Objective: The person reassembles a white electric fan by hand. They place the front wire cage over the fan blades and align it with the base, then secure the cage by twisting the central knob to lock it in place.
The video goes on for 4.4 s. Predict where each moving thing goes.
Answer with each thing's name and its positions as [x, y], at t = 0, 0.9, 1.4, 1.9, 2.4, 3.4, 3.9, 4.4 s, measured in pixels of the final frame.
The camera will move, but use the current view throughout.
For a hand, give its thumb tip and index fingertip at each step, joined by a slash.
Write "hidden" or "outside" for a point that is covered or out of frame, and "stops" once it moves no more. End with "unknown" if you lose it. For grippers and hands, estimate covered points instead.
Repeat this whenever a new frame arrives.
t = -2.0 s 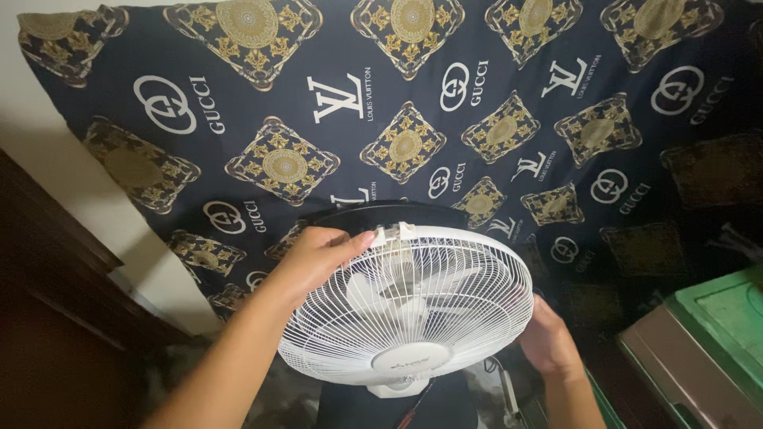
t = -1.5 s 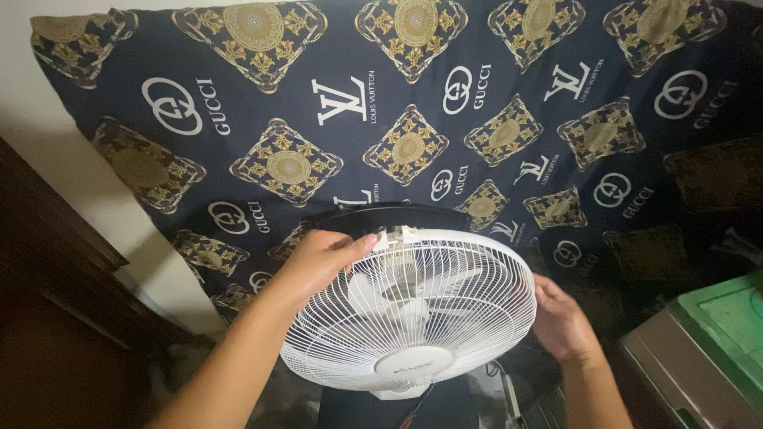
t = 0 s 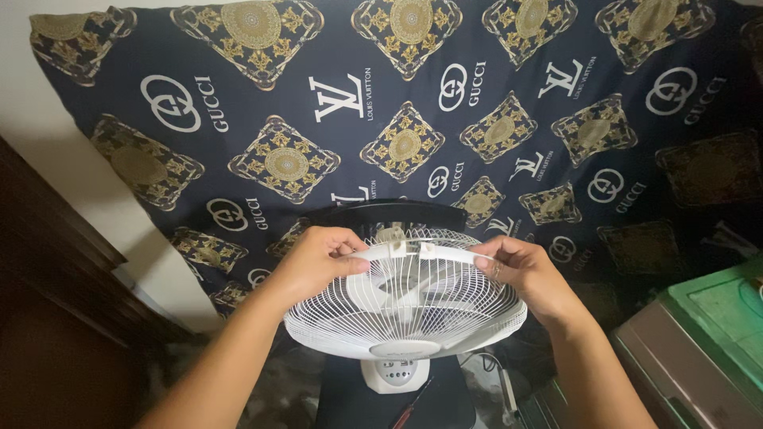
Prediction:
left hand: [366, 268]/[368, 258] [362, 259]/[365, 262] [362, 252]/[359, 271] [373, 252]/[364, 259] [374, 252]/[363, 266] [377, 248]/[364, 265] [369, 240]/[359, 260] [368, 244]/[353, 263]
right hand: [479, 261]/[470, 259] [484, 261]/[477, 256] [488, 259]/[480, 255] [494, 255]/[485, 250] [493, 254]/[485, 250] [489, 251]/[481, 246] [508, 253]/[497, 243] [518, 266]/[505, 268]

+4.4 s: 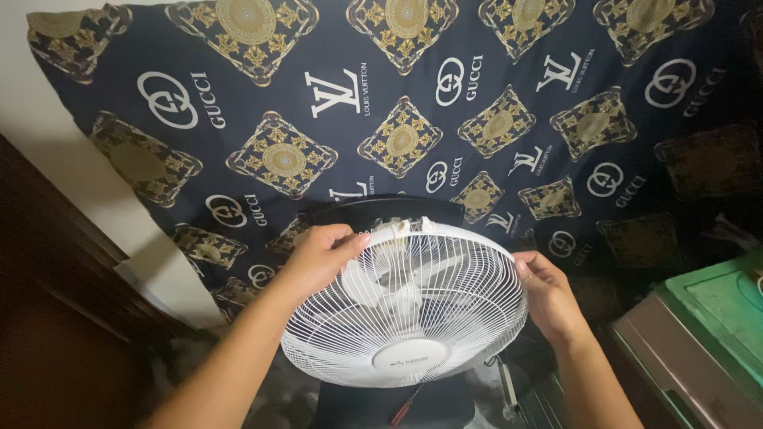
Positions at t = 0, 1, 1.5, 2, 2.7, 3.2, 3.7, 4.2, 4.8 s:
left hand: [368, 238]/[354, 257] [361, 253]/[349, 248] [363, 263]/[358, 254] [362, 256]/[356, 257] [357, 262]/[350, 261] [361, 260]/[354, 255] [370, 256]/[364, 245] [368, 257]/[361, 241] [363, 257]/[360, 241]
right hand: [520, 260]/[507, 262] [508, 259]/[507, 258] [506, 256]/[505, 256] [519, 255]/[506, 251] [476, 333]/[441, 325] [477, 334]/[448, 315] [475, 331]/[444, 317] [473, 334]/[444, 318] [470, 343]/[440, 335]

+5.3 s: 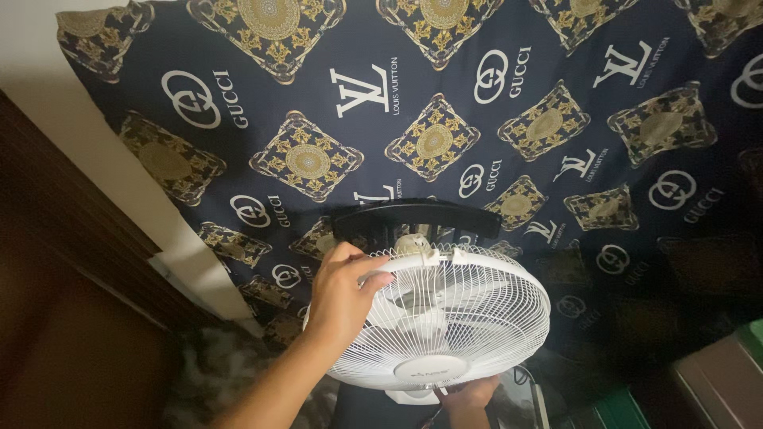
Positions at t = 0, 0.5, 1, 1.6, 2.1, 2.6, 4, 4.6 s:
left hand: [391, 279]/[386, 258] [389, 278]/[382, 254] [388, 276]/[377, 258] [387, 278]/[380, 257] [388, 279]/[380, 257] [389, 281]/[381, 258] [376, 282]/[383, 259] [363, 292]/[384, 255]
right hand: [499, 364]/[471, 354] [497, 357]/[468, 346] [500, 352]/[472, 338] [501, 342]/[467, 321] [495, 351]/[462, 339] [490, 348]/[461, 337] [413, 350]/[437, 320] [492, 343]/[464, 313]

